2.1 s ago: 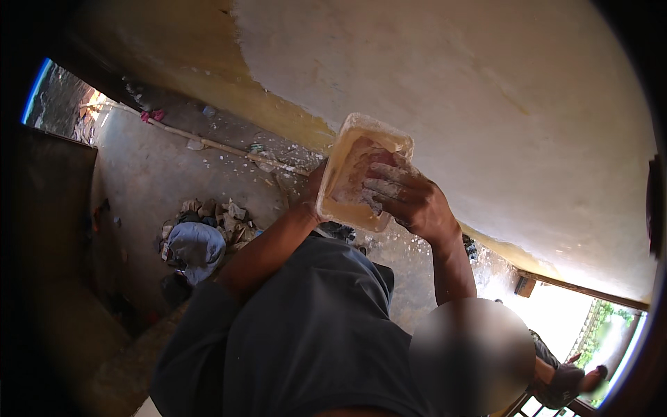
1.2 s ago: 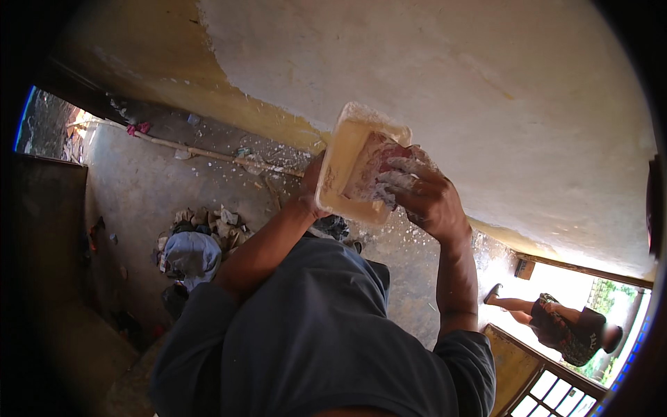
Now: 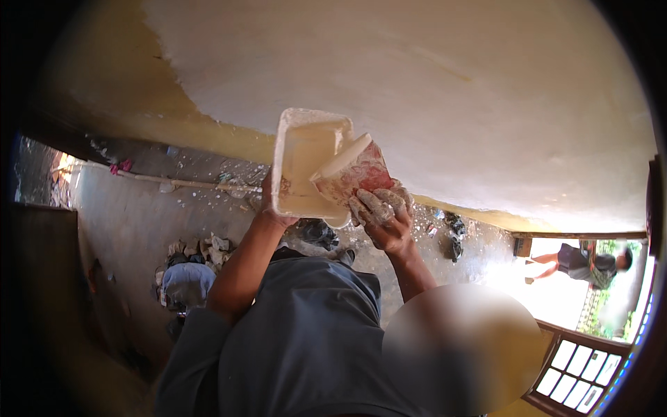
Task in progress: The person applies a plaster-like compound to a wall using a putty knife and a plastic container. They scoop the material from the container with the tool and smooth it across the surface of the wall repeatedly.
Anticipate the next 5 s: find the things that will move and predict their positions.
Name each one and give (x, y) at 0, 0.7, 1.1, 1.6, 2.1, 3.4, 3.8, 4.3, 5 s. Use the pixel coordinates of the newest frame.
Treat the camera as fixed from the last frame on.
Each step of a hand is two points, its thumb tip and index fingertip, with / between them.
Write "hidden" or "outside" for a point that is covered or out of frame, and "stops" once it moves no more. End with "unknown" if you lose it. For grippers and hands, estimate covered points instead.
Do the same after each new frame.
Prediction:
rectangular plastic container: (311, 167) (272, 180) (260, 185) (264, 186) (264, 190) (280, 196) (285, 196) (279, 195) (277, 197)
red putty knife: (352, 175) (467, 133) (524, 113) (453, 115) (474, 137) (477, 127) (570, 132) (521, 107) (450, 131)
left hand: (282, 158)/(305, 150) (244, 189)/(267, 171) (232, 200)/(252, 181) (236, 199)/(257, 183) (235, 203)/(256, 188) (250, 207)/(274, 193) (254, 207)/(276, 193) (250, 205)/(271, 190) (247, 208)/(268, 194)
right hand: (362, 213)/(356, 205) (463, 154)/(460, 140) (523, 113)/(525, 108) (450, 137)/(445, 123) (469, 151)/(468, 142) (471, 133)/(475, 125) (574, 148)/(574, 148) (520, 105)/(523, 98) (461, 146)/(467, 140)

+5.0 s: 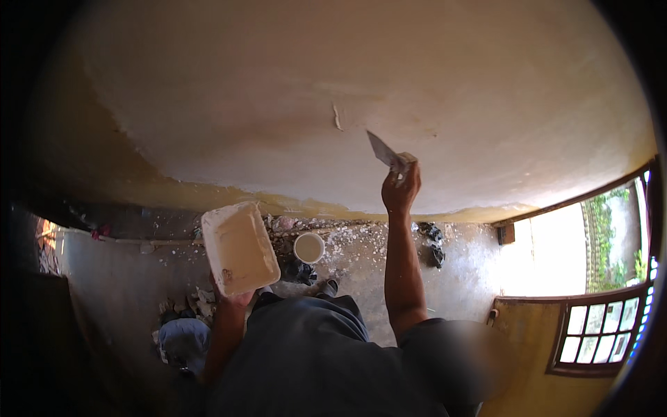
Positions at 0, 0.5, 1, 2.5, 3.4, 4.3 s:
rectangular plastic container: (240, 248) (240, 249) (243, 249) (222, 246) (219, 250) (216, 250)
red putty knife: (386, 152) (448, 163) (397, 144) (340, 103) (400, 141) (352, 110)
left hand: (215, 263)/(231, 247) (216, 265)/(233, 249) (217, 263)/(235, 248) (198, 263)/(214, 245) (197, 268)/(213, 252) (195, 269)/(210, 253)
right hand: (400, 164)/(404, 156) (460, 171)/(463, 175) (382, 154)/(392, 156) (320, 122)/(335, 112) (397, 147)/(405, 141) (339, 134)/(328, 118)

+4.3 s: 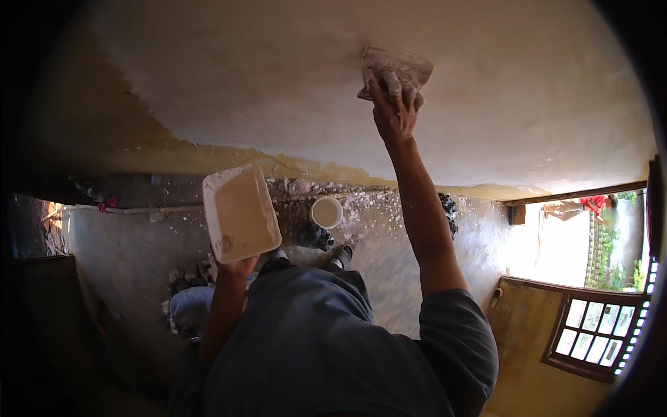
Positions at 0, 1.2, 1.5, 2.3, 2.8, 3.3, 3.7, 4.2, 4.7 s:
rectangular plastic container: (241, 213) (232, 216) (228, 218) (232, 219) (229, 220) (230, 220) (228, 224) (225, 223) (219, 228)
red putty knife: (394, 73) (488, 138) (482, 98) (338, 71) (446, 118) (296, 69) (355, 55) (412, 84) (261, 79)
left hand: (218, 233)/(234, 216) (212, 237)/(228, 219) (209, 239)/(223, 221) (211, 241)/(227, 222) (213, 236)/(231, 219) (209, 241)/(227, 221) (207, 243)/(224, 223) (207, 241)/(225, 221) (201, 243)/(218, 225)
right hand: (379, 95)/(369, 78) (484, 143)/(486, 147) (475, 109)/(477, 109) (316, 99)/(318, 83) (442, 123)/(451, 121) (285, 91)/(288, 72) (329, 84)/(332, 62) (394, 92)/(419, 84) (263, 101)/(264, 75)

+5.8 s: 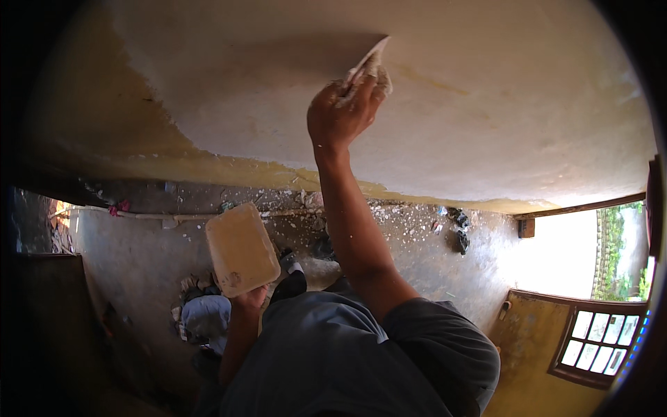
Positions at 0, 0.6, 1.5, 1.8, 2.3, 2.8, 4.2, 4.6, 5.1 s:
rectangular plastic container: (242, 249) (240, 251) (241, 255) (243, 254) (263, 234) (326, 202) (333, 186) (338, 188) (322, 203)
red putty knife: (367, 63) (435, 129) (369, 141) (334, 109) (276, 185) (344, 181) (352, 177) (336, 190) (360, 191)
left hand: (222, 266)/(241, 246) (222, 268)/(240, 250) (224, 273)/(241, 255) (223, 268)/(239, 249) (237, 241)/(251, 222) (298, 193)/(322, 180) (306, 179)/(331, 165) (310, 181)/(335, 170) (293, 197)/(316, 184)
right hand: (346, 82)/(379, 59) (421, 136)/(435, 126) (347, 156)/(361, 136) (313, 123)/(336, 110) (289, 179)/(294, 159) (348, 185)/(356, 177) (354, 175)/(361, 164) (352, 175)/(357, 169) (375, 178)/(381, 171)

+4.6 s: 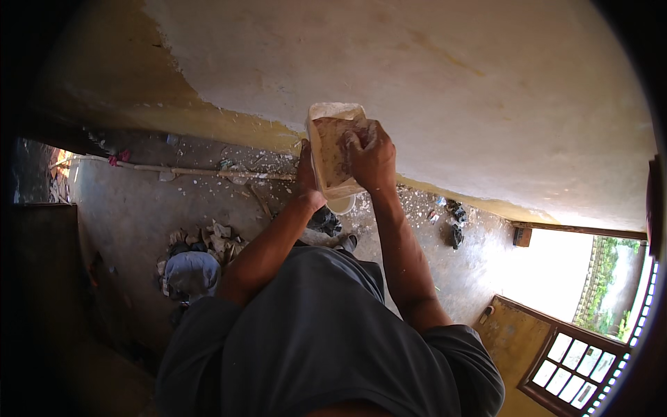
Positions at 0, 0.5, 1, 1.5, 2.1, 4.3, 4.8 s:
rectangular plastic container: (338, 149) (319, 162) (200, 195) (201, 217) (212, 198) (213, 215) (238, 194)
red putty knife: (335, 149) (360, 155) (330, 141) (344, 120) hidden (383, 118) (433, 112)
left hand: (309, 138)/(337, 131) (290, 152)/(315, 142) (184, 219)/(198, 193) (186, 239)/(198, 217) (192, 214)/(207, 195) (195, 233)/(208, 216) (214, 204)/(230, 191)
right hand: (353, 136)/(360, 131) (377, 145)/(385, 139) (335, 150)/(333, 147) (353, 128)/(351, 125) (449, 25)/(438, 26) (401, 116)/(396, 116) (445, 131)/(441, 119)

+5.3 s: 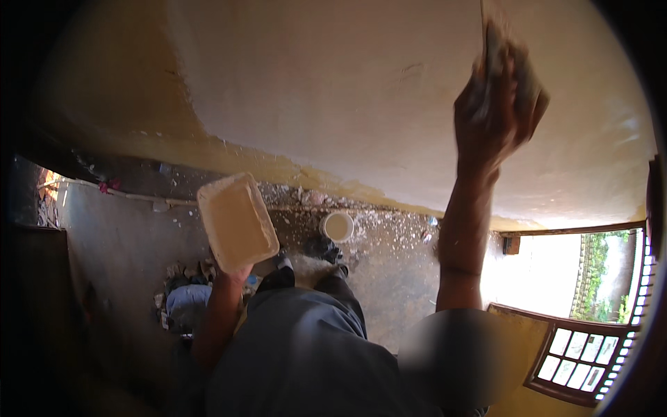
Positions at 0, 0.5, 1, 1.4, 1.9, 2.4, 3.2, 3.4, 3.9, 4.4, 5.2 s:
rectangular plastic container: (238, 223) (245, 251) (275, 275) hidden hidden hidden hidden hidden hidden (254, 258) (253, 265)
red putty knife: (494, 42) (372, 122) (345, 170) (412, 182) (395, 174) (377, 166) (389, 129) (394, 154) (414, 118) (433, 136) (388, 175)
left hand: (216, 233)/(231, 215) (224, 270)/(238, 250) (255, 277)/(272, 259) unknown
right hand: (481, 55)/(489, 39) (360, 136)/(361, 122) (340, 185)/(337, 171) (407, 188)/(411, 185) (443, 107)/(454, 94) (368, 174)/(370, 163) (363, 144)/(384, 129) (398, 156)/(400, 155) (386, 122)/(408, 110) (426, 127)/(439, 128) (378, 169)/(394, 159)

